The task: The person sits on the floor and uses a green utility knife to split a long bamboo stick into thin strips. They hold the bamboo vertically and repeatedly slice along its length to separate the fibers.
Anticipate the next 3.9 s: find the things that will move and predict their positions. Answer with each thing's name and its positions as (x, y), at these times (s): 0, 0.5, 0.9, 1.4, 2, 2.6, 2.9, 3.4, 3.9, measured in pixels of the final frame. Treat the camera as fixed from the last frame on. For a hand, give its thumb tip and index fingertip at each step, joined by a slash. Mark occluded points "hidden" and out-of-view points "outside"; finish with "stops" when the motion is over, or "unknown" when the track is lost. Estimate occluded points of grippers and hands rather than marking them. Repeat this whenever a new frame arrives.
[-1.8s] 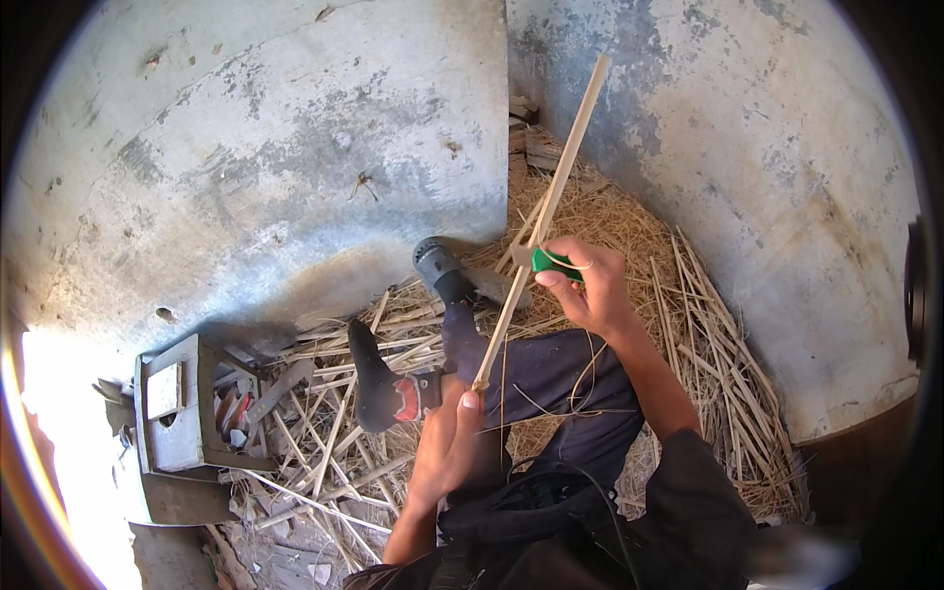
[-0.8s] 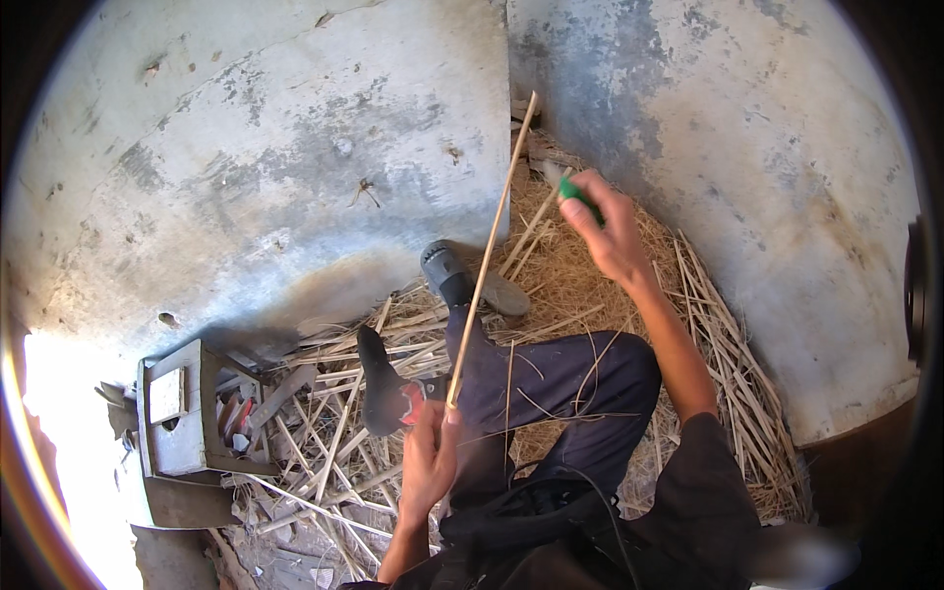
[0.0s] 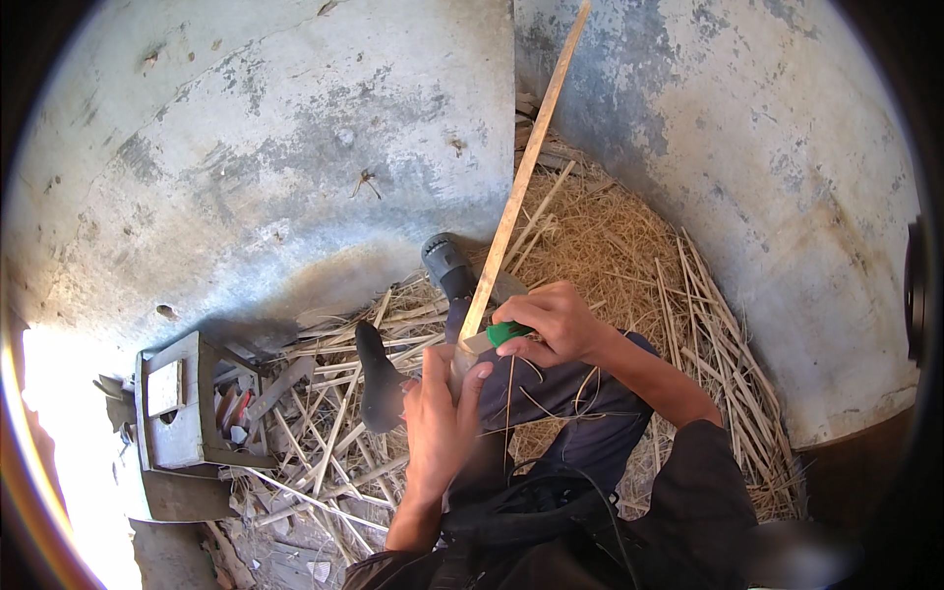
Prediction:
long split bamboo stick: (513, 206) (508, 207) (508, 204) (545, 248) (507, 204) (508, 204) (518, 213) (510, 222) (514, 223)
green utility knife: (503, 333) (503, 328) (504, 321) (594, 205) (506, 319) (518, 300) (535, 282) stops
left hand: (484, 363)/(458, 359) (478, 358)/(461, 364) (473, 359)/(459, 364) (488, 387)/(474, 392) (474, 371)/(456, 376) (479, 370)/(462, 375) (481, 377)/(464, 388) stops
right hand: (494, 356)/(503, 326) (491, 350)/(506, 320) (493, 339)/(511, 311) (573, 220)/(572, 221) (499, 338)/(507, 308) (504, 320)/(517, 294) (520, 298)/(531, 277) stops

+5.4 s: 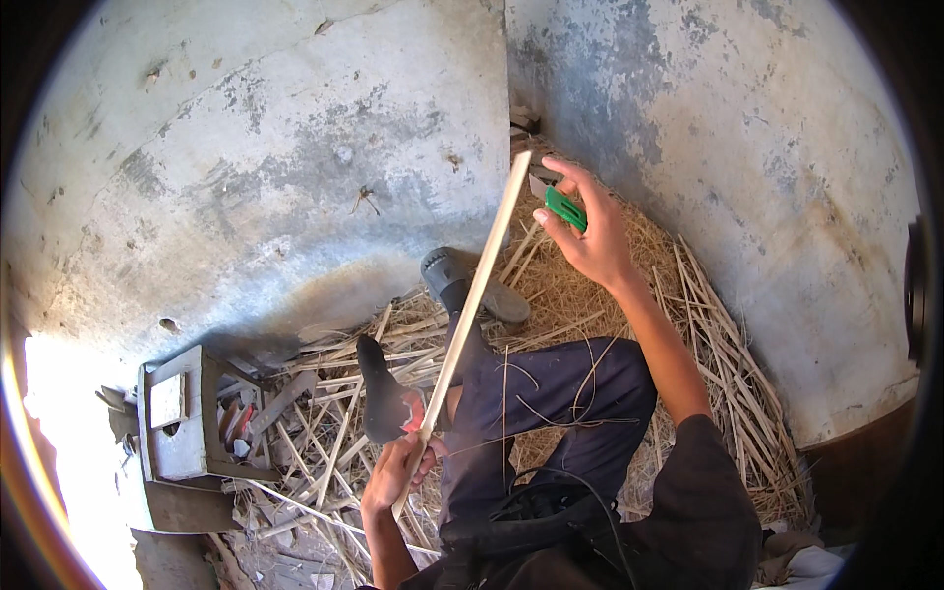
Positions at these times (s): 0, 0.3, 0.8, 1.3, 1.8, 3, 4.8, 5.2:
long split bamboo stick: (463, 324) (478, 323) (482, 322) (469, 234) (476, 226) (479, 271) (185, 379) (354, 382)
green utility knife: (561, 205) (532, 230) (538, 227) (496, 303) (497, 308) (516, 272) (563, 231) (558, 237)
left hand: (409, 435)/(441, 451) (421, 432)/(446, 445) (439, 420)/(444, 429) (441, 366)/(445, 376) (447, 367)/(459, 391) (446, 400)/(452, 428) (153, 414)/(155, 396) (292, 408)/(293, 397)
right hand: (539, 211)/(542, 171) (517, 243)/(510, 210) (523, 245)/(526, 216) (491, 314)/(491, 290) (489, 322)/(494, 297) (514, 278)/(517, 262) (552, 242)/(558, 234) (549, 242)/(546, 233)

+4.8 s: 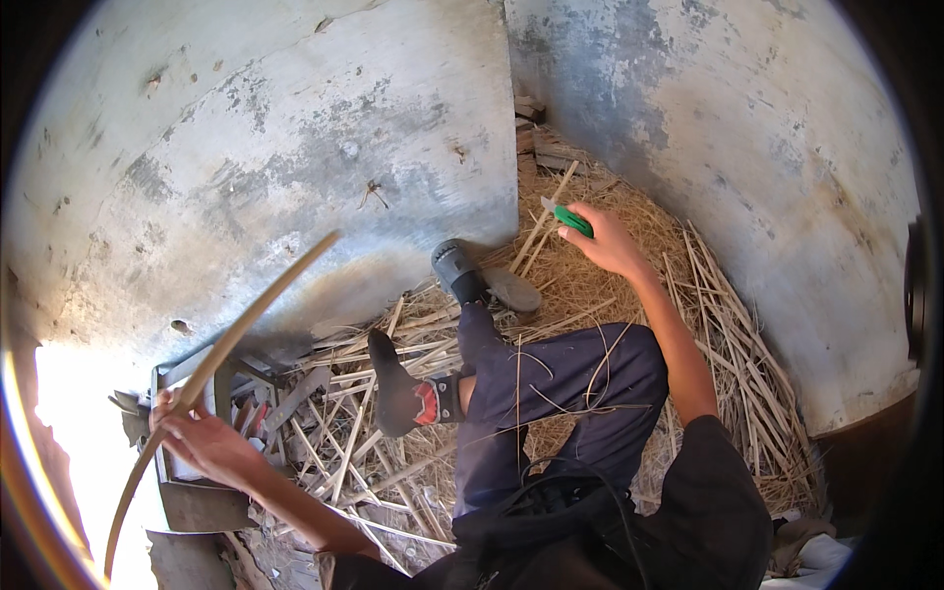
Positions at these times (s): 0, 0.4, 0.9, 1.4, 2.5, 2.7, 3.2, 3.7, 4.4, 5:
long split bamboo stick: (196, 381) (366, 376) (415, 359) (483, 346) (495, 221) (483, 221) (481, 220) (481, 223) (483, 243) (458, 238)
green utility knife: (569, 218) (564, 224) (602, 207) (616, 200) (517, 330) (515, 337) (510, 337) (508, 334) (510, 296) (510, 307)
left hand: (165, 417)/(167, 398) (304, 405)/(305, 394) (362, 402)/(362, 383) (421, 424)/(400, 403) (471, 368)/(487, 376) (471, 361)/(489, 385) (470, 362)/(494, 373) (463, 364)/(470, 399) (462, 370)/(467, 400) (474, 379)/(475, 390)
right hand: (559, 230)/(565, 221) (555, 229)/(552, 220) (588, 208)/(570, 219) (602, 192)/(587, 206) (509, 352)/(510, 319) (507, 357)/(508, 325) (501, 357)/(507, 326) (499, 354)/(508, 325) (508, 303)/(518, 288) (503, 323)/(510, 304)

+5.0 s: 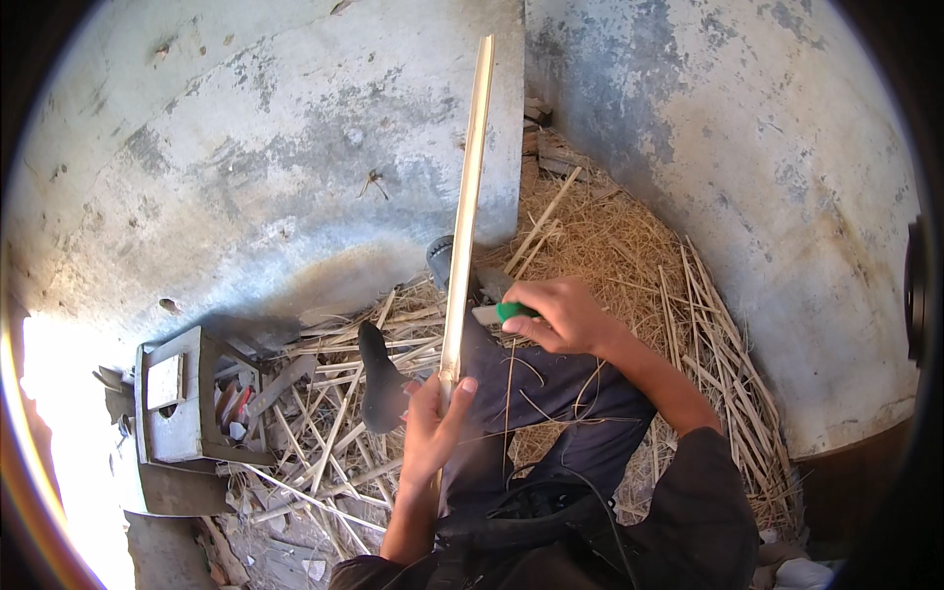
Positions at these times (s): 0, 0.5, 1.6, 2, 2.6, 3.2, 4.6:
long split bamboo stick: (463, 236) (482, 217) (480, 224) (523, 255) (483, 211) (479, 216) (505, 220)
green utility knife: (510, 311) (497, 340) (494, 333) (584, 216) (503, 337) (501, 332) (510, 328)
left hand: (468, 381)/(467, 391) (476, 368)/(464, 370) (467, 365)/(474, 380) (483, 393)/(484, 402) (470, 364)/(463, 376) (469, 363)/(470, 368) (472, 379)/(461, 396)
right hand: (503, 326)/(510, 308) (491, 361)/(491, 334) (489, 349)/(498, 328) (562, 225)/(565, 229) (499, 357)/(499, 328) (495, 352)/(496, 327) (499, 351)/(507, 325)

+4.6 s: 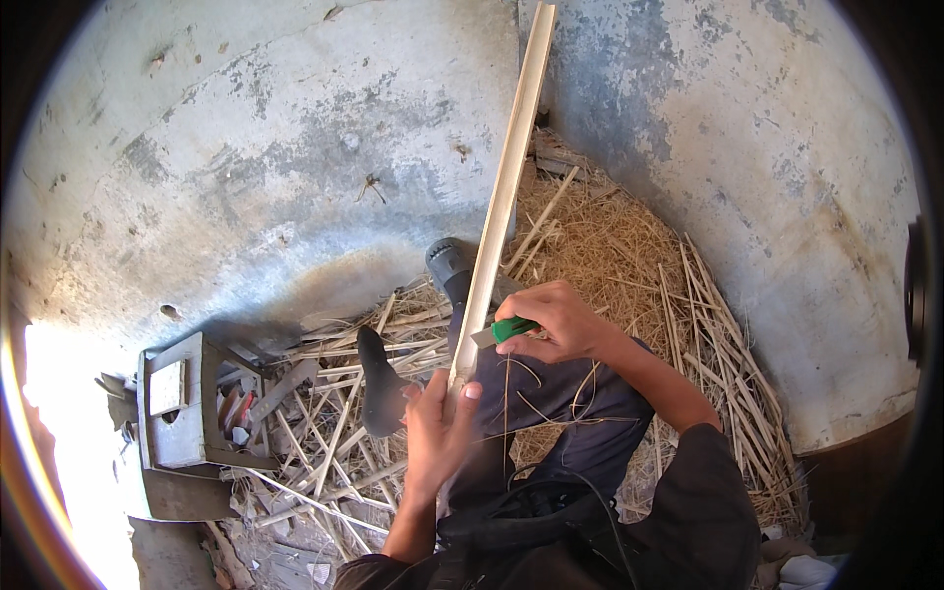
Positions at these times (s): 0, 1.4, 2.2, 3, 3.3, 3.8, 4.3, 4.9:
long split bamboo stick: (499, 221) (504, 236) (501, 224) (538, 270) (470, 235) (496, 222) (495, 227) (496, 235)
green utility knife: (506, 329) (532, 286) (524, 296) (598, 217) (552, 264) (508, 333) (511, 327) (514, 315)
left hand: (469, 380)/(458, 398) (465, 391)/(474, 414) (485, 348)/(492, 353) (498, 398)/(502, 408) (462, 369)/(471, 380) (471, 362)/(488, 375) (471, 360)/(483, 385) (471, 364)/(478, 391)
right hand: (496, 352)/(503, 326) (517, 302)/(528, 287) (507, 315)/(519, 294) (589, 221)/(581, 229) (540, 279)/(543, 266) (501, 356)/(505, 324) (499, 348)/(509, 321) (503, 333)/(513, 308)

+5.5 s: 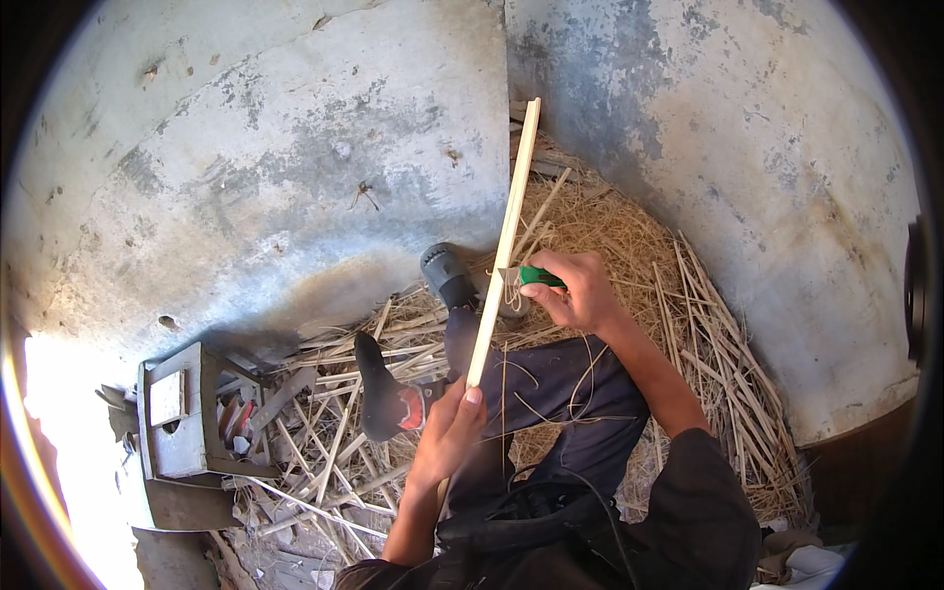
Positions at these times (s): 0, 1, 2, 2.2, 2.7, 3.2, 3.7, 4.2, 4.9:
long split bamboo stick: (503, 258) (506, 294) (489, 284) (496, 260) (499, 233) (496, 234) (489, 239) (509, 256) (477, 253)
green utility knife: (533, 276) (563, 224) (556, 227) (528, 282) (507, 318) (510, 313) (508, 309) (560, 244) (512, 304)
left hand: (473, 383)/(481, 410) (472, 414)/(473, 439) (456, 407)/(450, 425) (460, 393)/(450, 411) (466, 375)/(452, 400) (472, 373)/(459, 396) (470, 374)/(464, 394) (486, 402)/(476, 412) (458, 392)/(456, 407)
right hand: (518, 288)/(529, 275) (551, 228)/(557, 228) (543, 240)/(544, 228) (517, 297)/(521, 273) (500, 339)/(500, 310) (499, 332)/(504, 305) (499, 326)/(503, 303) (542, 256)/(542, 244) (504, 319)/(507, 296)

